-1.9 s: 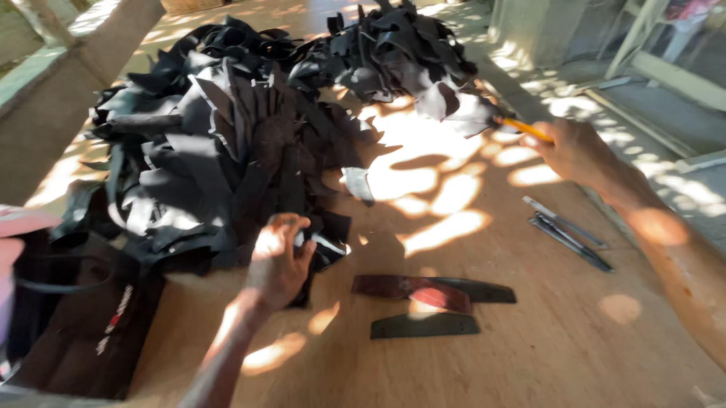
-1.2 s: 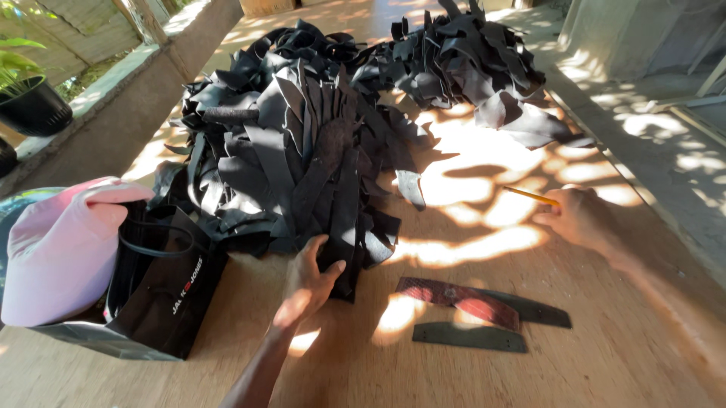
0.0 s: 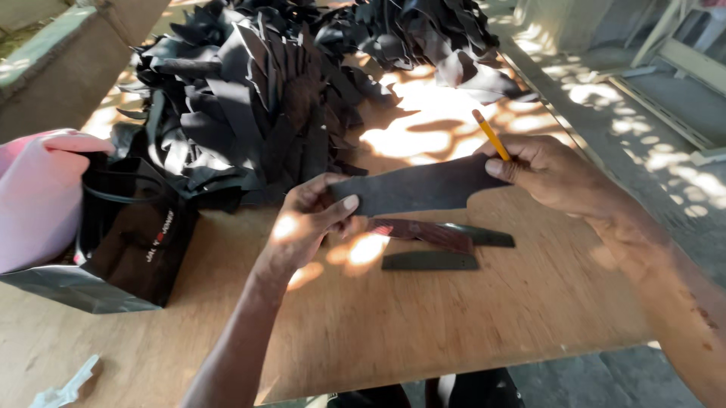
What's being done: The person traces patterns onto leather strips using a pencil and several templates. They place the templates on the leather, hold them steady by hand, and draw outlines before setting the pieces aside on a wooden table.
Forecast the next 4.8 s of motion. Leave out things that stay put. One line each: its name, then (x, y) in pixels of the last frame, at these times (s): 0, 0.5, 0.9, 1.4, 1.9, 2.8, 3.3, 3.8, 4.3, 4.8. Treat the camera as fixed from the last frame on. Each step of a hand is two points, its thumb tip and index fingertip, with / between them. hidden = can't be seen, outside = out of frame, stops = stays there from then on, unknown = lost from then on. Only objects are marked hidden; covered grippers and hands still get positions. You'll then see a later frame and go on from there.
yellow pencil: (492, 137) (482, 219) (470, 198) (491, 171) (460, 247) (452, 252) (477, 256) (474, 256) (468, 255) (467, 258)
long dark curved template: (471, 235) (471, 235) (464, 224) (451, 191) (436, 290) (426, 296) (426, 296) (420, 296) (421, 297) (431, 296)
notched black leather strip: (414, 187) (434, 296) (432, 293) (429, 295) (430, 299) (429, 303) (430, 301) (427, 302) (425, 302) (423, 296)
left hand: (356, 200)/(361, 184) (357, 294)/(356, 293) (351, 295)/(355, 289) (348, 295)/(354, 291) (349, 297)/(356, 291) (354, 302)/(354, 297) (356, 304)/(356, 295) (353, 306)/(353, 296) (354, 306)/(354, 298) (376, 335)/(385, 316)
right hand: (490, 170)/(481, 160) (483, 243)/(486, 226) (480, 234)/(489, 221) (491, 197)/(487, 194) (469, 281)/(470, 274) (459, 273)/(465, 270) (482, 287)/(483, 276) stops

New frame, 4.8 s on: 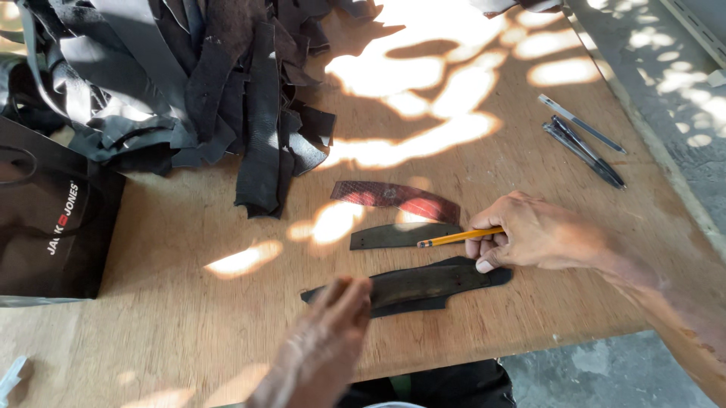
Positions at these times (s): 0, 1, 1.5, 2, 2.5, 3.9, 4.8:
yellow pencil: (463, 237) (468, 238) (467, 237) (481, 162) (321, 246) (309, 269) (477, 238)
long dark curved template: (415, 284) (404, 288) stops
left hand: (348, 327)/(359, 302) (428, 346)/(412, 294) (429, 345)/(411, 297) (433, 345)/(416, 294) (451, 350)/(415, 292) (452, 356)/(420, 291) (452, 359)/(424, 286)
right hand: (474, 273)/(474, 257) (474, 272)/(474, 254) (477, 275)/(475, 257) (479, 191)/(465, 207) (320, 288)/(321, 280) (304, 299)/(308, 296) (457, 264)/(456, 257)

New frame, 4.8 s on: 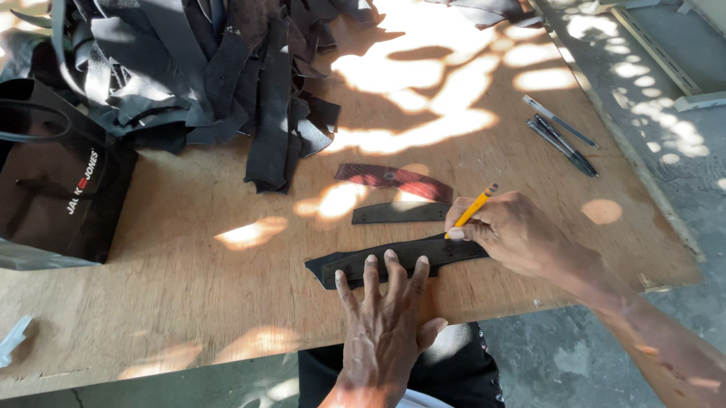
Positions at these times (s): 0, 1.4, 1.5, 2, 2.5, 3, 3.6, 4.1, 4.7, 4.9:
yellow pencil: (471, 211) (342, 211) (411, 188) (531, 208) (518, 212) (471, 258) (368, 274) (467, 254) (519, 230) (521, 230)
long dark curved template: (403, 257) (394, 259) (390, 257) (408, 253) (412, 246) (402, 255) (418, 253) (404, 258) stops
left hand: (446, 323)/(422, 256) (446, 321)/(420, 256) (444, 321)/(419, 254) (443, 307)/(443, 260) (417, 275)/(449, 249) (399, 242)/(443, 234) (375, 245)/(444, 240) stops
right hand: (452, 234)/(452, 229) (333, 238)/(334, 232) (395, 216)/(390, 214) (499, 230)/(496, 228) (493, 236)/(489, 229) (440, 280)/(436, 271) (342, 284)/(339, 271) (442, 269)/(435, 256) (489, 248)/(492, 241) (494, 250)/(497, 244)

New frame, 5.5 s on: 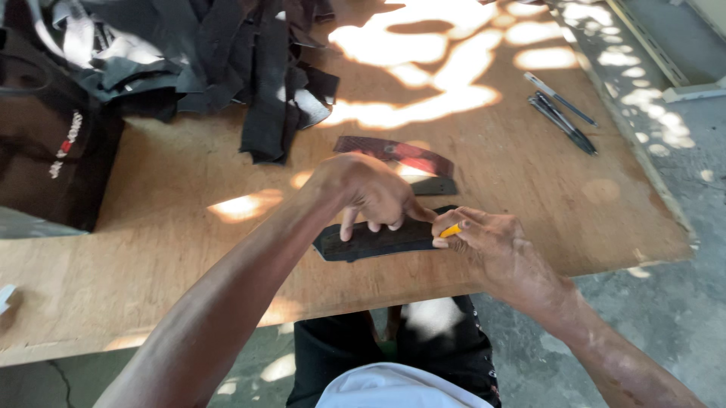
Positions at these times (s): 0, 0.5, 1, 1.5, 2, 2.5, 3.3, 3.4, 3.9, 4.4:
yellow pencil: (451, 231) (354, 252) (428, 217) (509, 148) (525, 197) (658, 94) (489, 67) (461, 60) (341, 103) (416, 135)
long dark curved template: (397, 237) (414, 228) (397, 232) (455, 159) (472, 158) (481, 168) stops
notched black leather strip: (399, 240) (399, 240) (399, 240) (409, 239) (416, 218) (438, 89) (325, 116) (300, 113) (222, 154) (302, 175)
left hand: (386, 225)/(438, 213) (393, 215)/(438, 218) (319, 211)/(310, 215) (321, 266)/(316, 236) (316, 225)/(317, 207) (391, 85)/(395, 67) (208, 129)/(204, 107) (187, 133)/(179, 110) (111, 179)/(105, 160) (185, 195)/(186, 179)
right hand: (447, 252)/(440, 233) (356, 254)/(340, 247) (429, 237)/(433, 208) (493, 173)/(500, 172) (510, 223)/(512, 212) (621, 123)/(604, 111) (440, 99)/(425, 100) (423, 95)/(404, 98) (328, 130)/(324, 130) (399, 157)/(387, 150)

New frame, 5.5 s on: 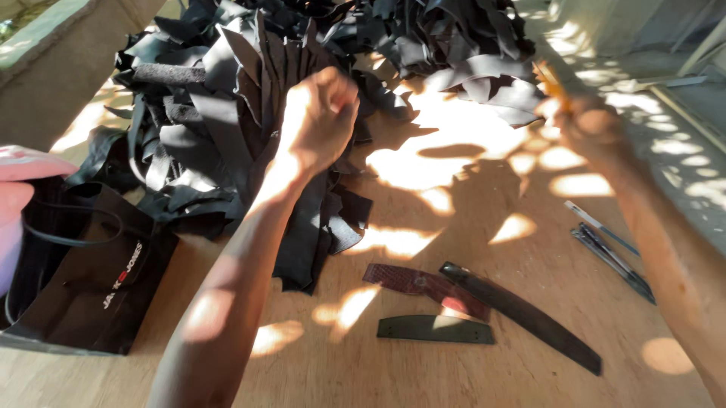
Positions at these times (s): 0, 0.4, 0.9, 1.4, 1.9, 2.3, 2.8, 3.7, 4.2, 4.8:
yellow pencil: (551, 86) (416, 183) (392, 222) (546, 316) (564, 276) (579, 315) (478, 341) (471, 340) (540, 338) (525, 355)
long dark curved template: (522, 314) (522, 314) (522, 314) (522, 314) (517, 289) (484, 335) (436, 386) (426, 384) stops
long tapered black leather strip: (306, 221) (311, 216) (329, 271) (444, 402) (453, 394) (450, 391) (426, 396) (422, 384) (439, 393) (439, 393)
left hand: (351, 102)/(345, 100) (322, 235)/(293, 206) (306, 276)/(300, 255) (349, 386)/(355, 357) (341, 396)/(344, 350) outside/(339, 365) (328, 406)/(343, 358) outside/(421, 406) stops
right hand: (551, 112)/(550, 112) (403, 196)/(401, 179) (393, 241)/(395, 191) (542, 339)/(545, 315) (550, 317)/(562, 298) (550, 348)/(532, 340) (472, 386)/(485, 376) (474, 378)/(487, 369) (516, 367)/(519, 352) (506, 393)/(516, 367)

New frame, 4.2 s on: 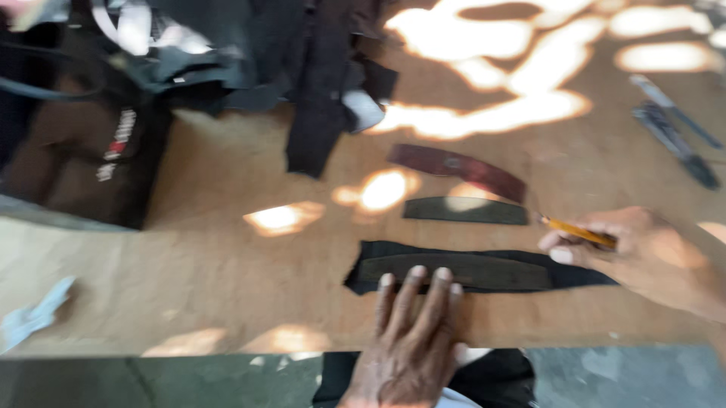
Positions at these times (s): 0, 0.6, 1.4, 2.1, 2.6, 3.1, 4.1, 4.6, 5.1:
yellow pencil: (579, 231) (563, 247) (398, 220) (369, 234) (366, 229) (476, 219) (543, 235) (345, 235) (617, 222)
long dark curved template: (456, 272) (459, 272) (454, 288) (445, 287) (433, 290) (450, 285) (464, 283) (443, 283) (471, 287)
left hand: (459, 348)/(448, 291) (459, 348)/(447, 290) (485, 360)/(458, 274) (486, 357)/(464, 277) (486, 359)/(470, 270) (479, 351)/(476, 273) (472, 355)/(485, 267) (485, 349)/(479, 278) (495, 350)/(506, 267)
right hand: (546, 258)/(548, 245) (535, 281)/(547, 258) (378, 261)/(377, 254) (357, 274)/(367, 264) (349, 263)/(351, 253) (449, 253)/(458, 245) (523, 260)/(527, 253) (350, 266)/(360, 256) (563, 246)/(572, 243)

